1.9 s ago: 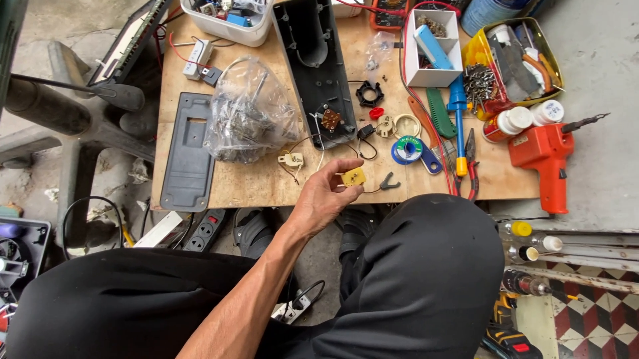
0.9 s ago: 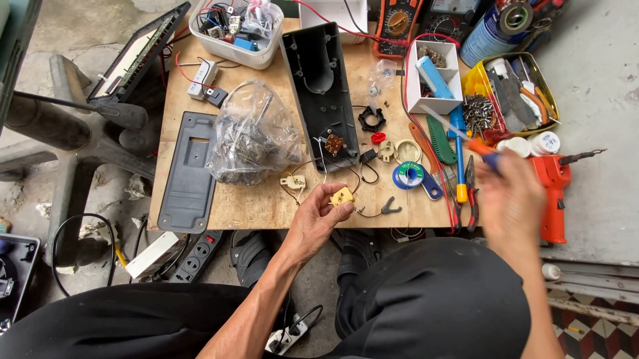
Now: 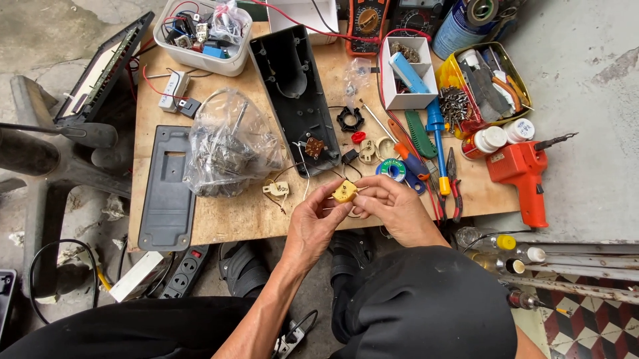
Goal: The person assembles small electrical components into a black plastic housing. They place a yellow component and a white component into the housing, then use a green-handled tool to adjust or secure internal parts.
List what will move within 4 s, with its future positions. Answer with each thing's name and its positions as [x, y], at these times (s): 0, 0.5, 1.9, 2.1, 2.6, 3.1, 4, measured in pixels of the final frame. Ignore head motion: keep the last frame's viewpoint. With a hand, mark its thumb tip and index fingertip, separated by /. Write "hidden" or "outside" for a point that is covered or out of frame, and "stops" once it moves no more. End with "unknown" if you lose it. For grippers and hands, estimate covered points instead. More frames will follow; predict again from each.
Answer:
small yellow switch component: [344, 191] [342, 201] [346, 192] [344, 191] [343, 194] [346, 191] [353, 164]
left hand: [353, 209]/[344, 182] [358, 213]/[342, 187] [351, 204]/[339, 184] [352, 203]/[338, 185] [351, 204]/[338, 181] [351, 208]/[342, 176] [314, 176]/[304, 155]
right hand: [359, 204]/[355, 182] [366, 206]/[356, 187] [363, 208]/[360, 194] [363, 203]/[360, 189] [352, 202]/[349, 184] [346, 209]/[351, 177] [349, 179]/[356, 157]

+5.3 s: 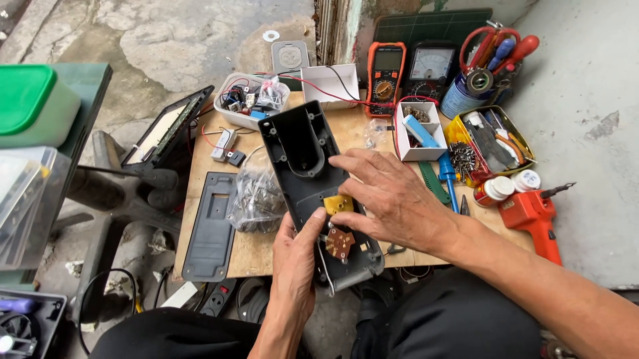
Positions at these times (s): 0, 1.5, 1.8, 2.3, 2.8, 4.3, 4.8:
small yellow switch component: [338, 204] [344, 233] [340, 232] [330, 232] [332, 234] [341, 239] [335, 242]
black plastic housing: [321, 194] [325, 221] [320, 217] [310, 214] [310, 217] [318, 225] [315, 228]
left hand: [322, 210]/[323, 200] [332, 236]/[325, 233] [331, 240]/[323, 225] [327, 241]/[315, 226] [325, 239]/[314, 223] [334, 240]/[318, 218] [330, 238]/[315, 218]
right hand: [332, 221]/[350, 197] [357, 245]/[349, 223] [354, 241]/[340, 220] [344, 239]/[333, 220] [345, 241]/[335, 221] [360, 246]/[344, 228] [352, 242]/[341, 227]

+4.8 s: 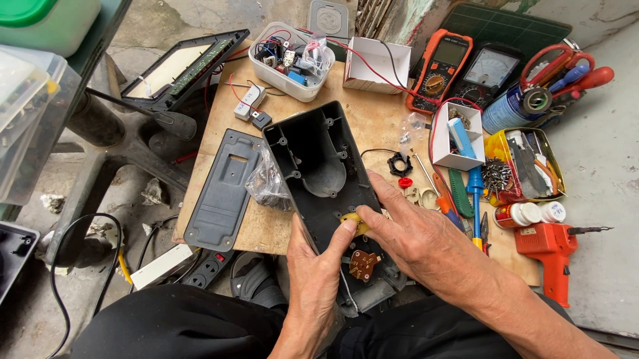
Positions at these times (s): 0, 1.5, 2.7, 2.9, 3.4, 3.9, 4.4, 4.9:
small yellow switch component: [353, 223] [372, 219] [381, 212] [381, 215] [389, 218] [398, 221] [392, 226] [393, 231]
black plastic housing: [332, 206] [339, 203] [345, 189] [342, 195] [356, 200] [365, 204] [365, 208] [362, 214]
left hand: [351, 218]/[332, 196] [366, 220]/[353, 202] [376, 221]/[350, 202] [376, 223]/[345, 200] [379, 219]/[358, 205] [387, 224]/[367, 198] [369, 233]/[363, 215] [380, 236]/[366, 212]
right hand: [371, 226]/[362, 208] [383, 222]/[380, 200] [392, 226]/[392, 224] [400, 223]/[403, 233] [411, 233]/[424, 243] [418, 236]/[430, 247] [424, 251]/[443, 265] [419, 245]/[426, 231]

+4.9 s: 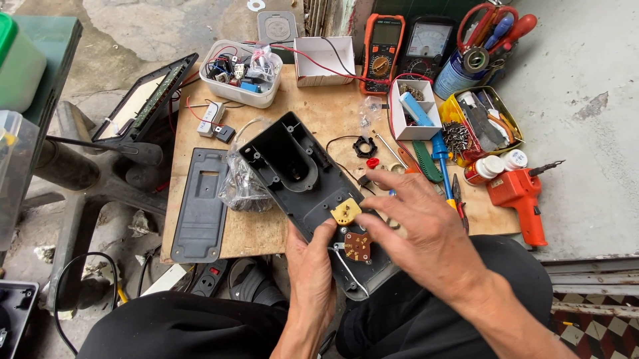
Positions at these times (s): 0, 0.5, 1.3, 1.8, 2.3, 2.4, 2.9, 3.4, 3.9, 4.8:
small yellow switch component: [345, 211] [357, 211] [406, 184] [412, 195] [416, 195] [412, 196] [424, 227] [407, 223] [389, 219] [365, 222]
black plastic housing: [315, 202] [320, 193] [341, 210] [339, 204] [337, 205] [337, 205] [337, 202] [330, 190] [329, 205] [335, 203]
left hand: [332, 219]/[320, 200] [340, 233]/[327, 211] [343, 239]/[336, 215] [343, 240]/[339, 209] [342, 236]/[336, 206] [342, 236]/[335, 204] [339, 240]/[337, 210] [343, 243]/[331, 223] [345, 226]/[328, 201] [352, 237]/[344, 226]
right hand: [361, 218]/[364, 204] [350, 221]/[364, 195] [419, 180]/[411, 167] [434, 189]/[410, 182] [433, 189]/[411, 183] [431, 191]/[412, 181] [422, 202]/[415, 215] [368, 236]/[353, 227] [400, 220]/[377, 195] [361, 228]/[371, 221]

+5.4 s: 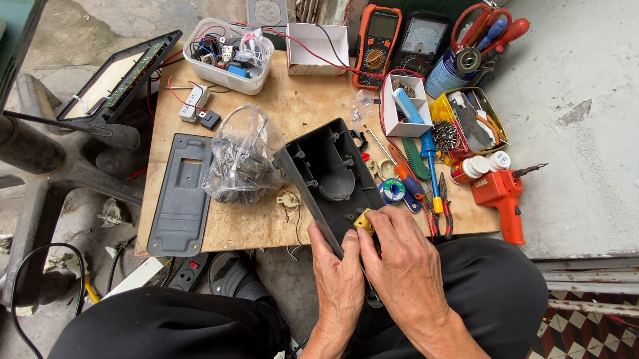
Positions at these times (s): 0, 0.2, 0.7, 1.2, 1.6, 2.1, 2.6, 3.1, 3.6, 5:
small yellow switch component: [364, 222] [365, 224] [363, 220] [359, 219] [367, 224] [376, 232] [382, 237] [383, 237] [384, 238] [387, 172]
black plastic housing: [334, 197] [336, 199] [336, 208] [333, 209] [343, 216] [350, 213] [352, 211] [354, 212] [354, 214] [357, 161]
left hand: [348, 231]/[341, 224] [350, 226]/[343, 223] [352, 227]/[340, 217] [356, 223]/[334, 211] [353, 225]/[328, 209] [369, 239]/[341, 221] [373, 245]/[343, 225] [374, 243]/[346, 226] [376, 238]/[355, 224] [379, 171]/[350, 156]
right hand: [364, 231]/[369, 211] [364, 226]/[369, 213] [363, 223]/[370, 214] [372, 233]/[366, 208] [401, 215]/[389, 195] [383, 227]/[381, 211] [384, 230]/[382, 235] [387, 231]/[373, 226] [387, 231]/[387, 232] [387, 165]/[385, 131]

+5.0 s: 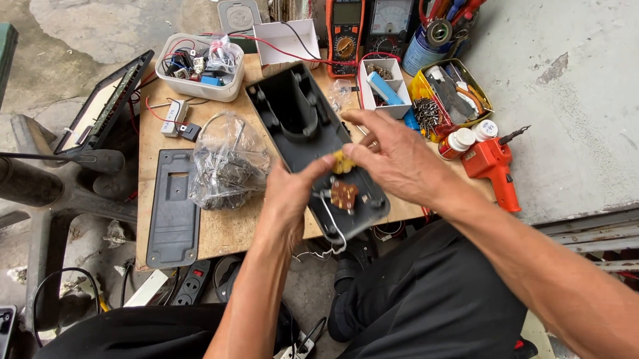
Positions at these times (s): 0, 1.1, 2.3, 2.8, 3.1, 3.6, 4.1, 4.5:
small yellow switch component: [342, 162] [352, 19] [309, 136] [309, 136] [309, 136] hidden hidden hidden
black plastic housing: [316, 155] [233, 64] [220, 102] [234, 114] [280, 137] [313, 138] stops
cream plastic switch component: [353, 162] [353, 162] [353, 162] [370, 162] [361, 119] [333, 94] [314, 93] [306, 97]
left hand: [335, 161]/[312, 151] [243, 58]/[237, 62] [230, 92]/[218, 94] [245, 102]/[234, 105] [280, 125]/[230, 87] [323, 116]/[286, 55] [314, 113]/[306, 94] [317, 116]/[302, 94]
right hand: [343, 154]/[340, 121] [349, 47]/[342, 44] [364, 167]/[371, 170] [365, 159]/[367, 156] [367, 114]/[364, 111] [346, 97]/[347, 87] [325, 106]/[330, 97] [324, 113]/[324, 101]

